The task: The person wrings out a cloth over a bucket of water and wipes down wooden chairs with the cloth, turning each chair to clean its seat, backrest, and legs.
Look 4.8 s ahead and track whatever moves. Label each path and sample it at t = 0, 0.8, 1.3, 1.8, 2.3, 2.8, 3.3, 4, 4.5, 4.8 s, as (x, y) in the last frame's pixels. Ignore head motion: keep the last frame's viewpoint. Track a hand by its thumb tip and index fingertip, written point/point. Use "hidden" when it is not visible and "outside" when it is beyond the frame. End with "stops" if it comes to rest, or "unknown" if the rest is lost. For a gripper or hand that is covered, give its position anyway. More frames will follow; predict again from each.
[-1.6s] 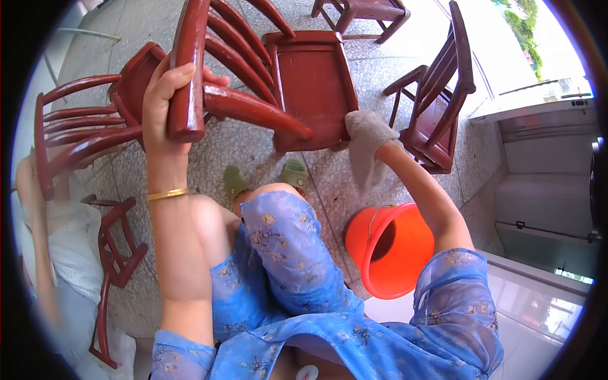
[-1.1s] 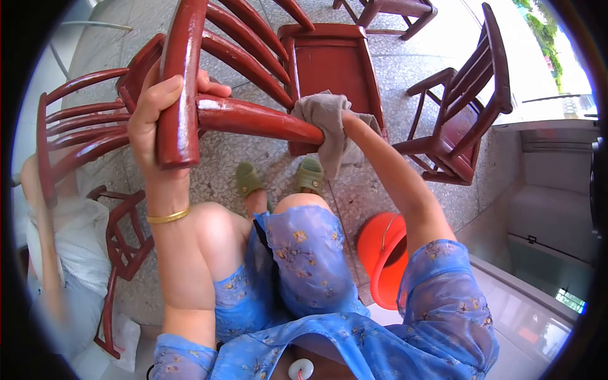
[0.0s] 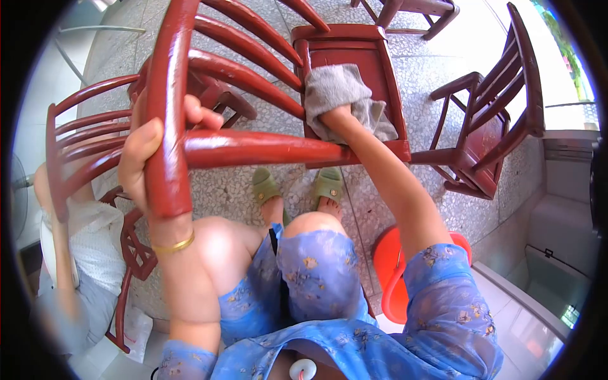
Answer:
red wooden chair: (299, 90) (325, 133) (337, 125) (356, 129) (324, 119) (305, 125) (309, 134) (244, 142) (199, 58) (204, 48)
grey cloth: (344, 95) (292, 176) (371, 189) (415, 172) (425, 178) (395, 172) (372, 170) (358, 111) (320, 72) (324, 70)
left hand: (150, 123)/(192, 98) (153, 120)/(172, 107) (178, 100)/(183, 95) (213, 124)/(186, 105) (157, 139)/(146, 126) (150, 142)/(142, 127) (164, 132)/(151, 129) (119, 164)/(156, 112) (116, 158)/(191, 83) (123, 147)/(196, 83)
right hand: (313, 94)/(317, 87) (266, 156)/(278, 134) (373, 172)/(377, 166) (407, 167)/(409, 163) (412, 177)/(415, 169) (389, 166)/(390, 159) (354, 174)/(368, 167) (351, 97)/(349, 78) (287, 49)/(287, 47) (297, 45)/(293, 40)

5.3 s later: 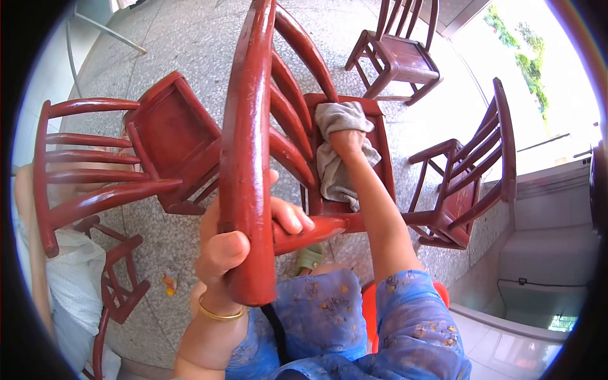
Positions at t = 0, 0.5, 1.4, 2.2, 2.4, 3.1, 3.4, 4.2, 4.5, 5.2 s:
red wooden chair: (308, 157) (327, 172) (369, 203) (280, 165) (276, 166) (283, 165) (307, 185) (314, 195) (324, 197) (314, 243)
grey cloth: (342, 142) (346, 163) (382, 209) (365, 191) (363, 213) (350, 182) (367, 216) (370, 213) (364, 230) (383, 256)
left hand: (229, 239)/(277, 171) (230, 245)/(277, 173) (272, 181)/(245, 85) (127, 203)/(114, 155) (125, 203)/(114, 149) (128, 196)/(117, 144) (142, 215)/(117, 156) (159, 295)/(114, 256) (152, 268)/(113, 234) (106, 238)/(102, 220)
right hand: (331, 119)/(332, 117) (331, 150)/(331, 146) (387, 186)/(388, 179) (369, 167)/(365, 153) (363, 188)/(360, 175) (346, 150)/(347, 137) (367, 210)/(370, 194) (379, 188)/(377, 181) (380, 214)/(377, 209) (401, 243)/(408, 240)

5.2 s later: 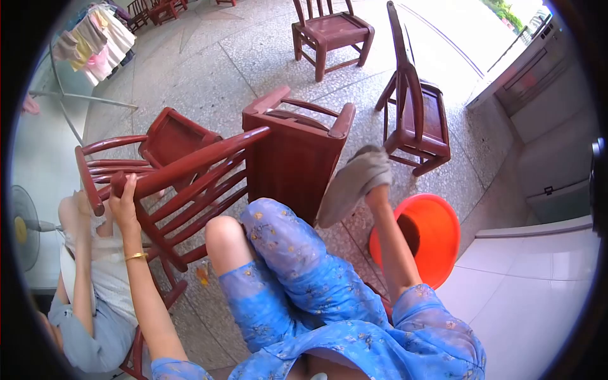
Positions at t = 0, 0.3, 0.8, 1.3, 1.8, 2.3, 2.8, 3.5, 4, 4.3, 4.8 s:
red wooden chair: (261, 166) (256, 165) (254, 175) (251, 173) (251, 179) (242, 191) (231, 188) (236, 177) (243, 182) (244, 180) (240, 192)
grey cloth: (353, 182) (328, 136) (339, 111) (325, 146) (342, 110) (328, 159) (233, 134) (255, 115) (273, 116) (270, 113) (251, 132)
left hand: (133, 178)/(132, 174) (129, 198)/(127, 195) (127, 220)/(130, 221) (131, 220)/(133, 221) (128, 218)/(131, 220) (133, 219)/(133, 220) (134, 225)/(136, 227) (134, 229)/(137, 230) (137, 238)/(138, 237) (136, 237)/(137, 237) (139, 238)/(143, 240)
right hand: (365, 166)/(372, 161) (328, 136)/(330, 130) (344, 107)/(347, 107) (318, 144)/(325, 130) (347, 107)/(351, 107) (321, 146)/(315, 130) (234, 133)/(227, 125) (248, 112)/(254, 109) (252, 99)/(258, 99) (258, 89)/(265, 90) (260, 137)/(256, 129)

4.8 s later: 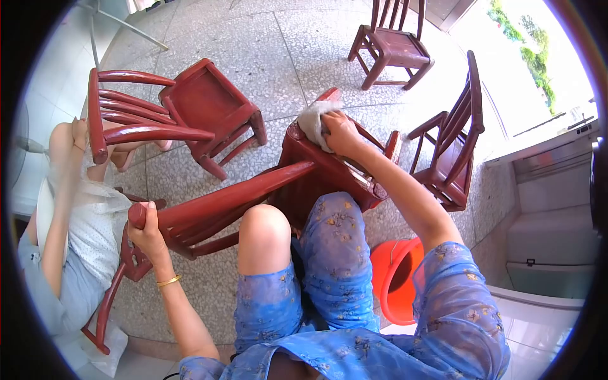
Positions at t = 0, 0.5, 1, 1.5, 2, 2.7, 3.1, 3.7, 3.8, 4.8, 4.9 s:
grey cloth: (315, 123) (357, 157) (324, 136) (330, 130) (345, 128) (323, 131) (329, 137) (397, 135) (413, 133) (374, 161) (372, 160)
right hand: (324, 133)/(321, 123) (368, 153)/(364, 149) (324, 130)/(327, 123) (327, 116)/(324, 120) (342, 115)/(341, 117) (327, 131)/(329, 124) (331, 137)/(329, 125) (402, 121)/(404, 110) (420, 117)/(420, 106) (368, 167)/(369, 153) (369, 167)/(370, 154)

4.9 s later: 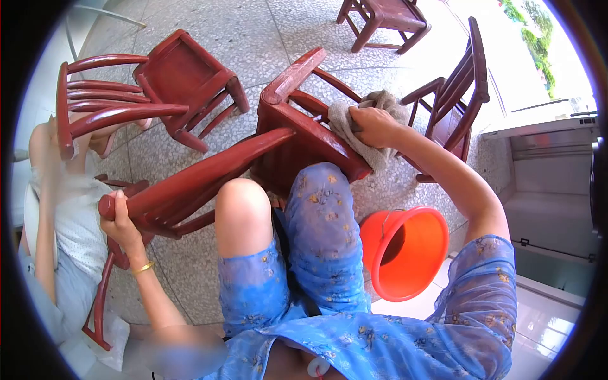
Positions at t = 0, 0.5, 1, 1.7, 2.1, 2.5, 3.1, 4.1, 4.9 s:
grey cloth: (361, 126) (364, 122) (393, 122) (350, 82) (352, 103) (350, 100) (319, 73) (346, 43) (380, 89)
left hand: (119, 193)/(121, 194) (117, 191)/(121, 193) (119, 193)/(122, 193) (116, 198)/(119, 198) (118, 195)/(121, 194) (115, 190)/(119, 190) (118, 197)/(122, 198) (125, 208)/(129, 210) (126, 203)/(123, 196)
right hand: (357, 133)/(358, 120) (346, 121)/(349, 116) (410, 123)/(402, 109) (319, 78)/(322, 79) (354, 99)/(357, 100) (346, 84)/(353, 89) (293, 54)/(311, 45) (362, 5)/(364, 11) (385, 90)/(386, 87)

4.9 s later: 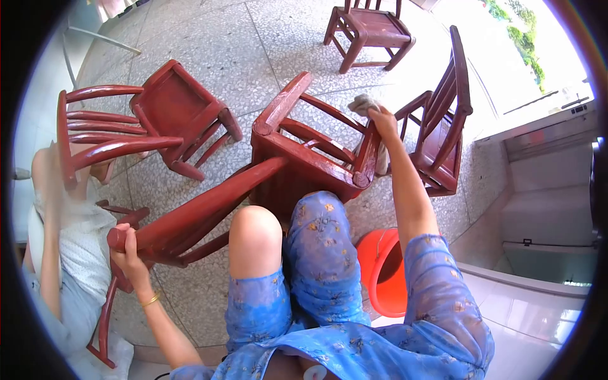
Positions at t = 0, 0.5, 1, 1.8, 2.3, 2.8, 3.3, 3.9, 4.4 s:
red wooden chair: (269, 182) (291, 171) (301, 160) (315, 156) (252, 152) (249, 159) (241, 160) (294, 150) (305, 128)
grey cloth: (367, 110) (391, 127) (389, 111) (381, 152) (355, 196) (388, 130) (329, 184) (349, 196) (372, 146)
left hand: (129, 233)/(126, 226) (129, 174)/(124, 163) (134, 116)/(131, 113) (116, 139)/(115, 140) (106, 181)/(107, 179) (102, 192)/(108, 195) (98, 183)/(104, 191) (123, 115)/(123, 116) (167, 165)/(141, 121)
right hand: (371, 112)/(372, 108) (401, 134)/(393, 129) (384, 121)/(395, 114) (380, 155)/(373, 153) (360, 190)/(354, 187) (393, 124)/(392, 122) (352, 169)/(344, 176) (364, 183)/(353, 186) (360, 154)/(375, 147)

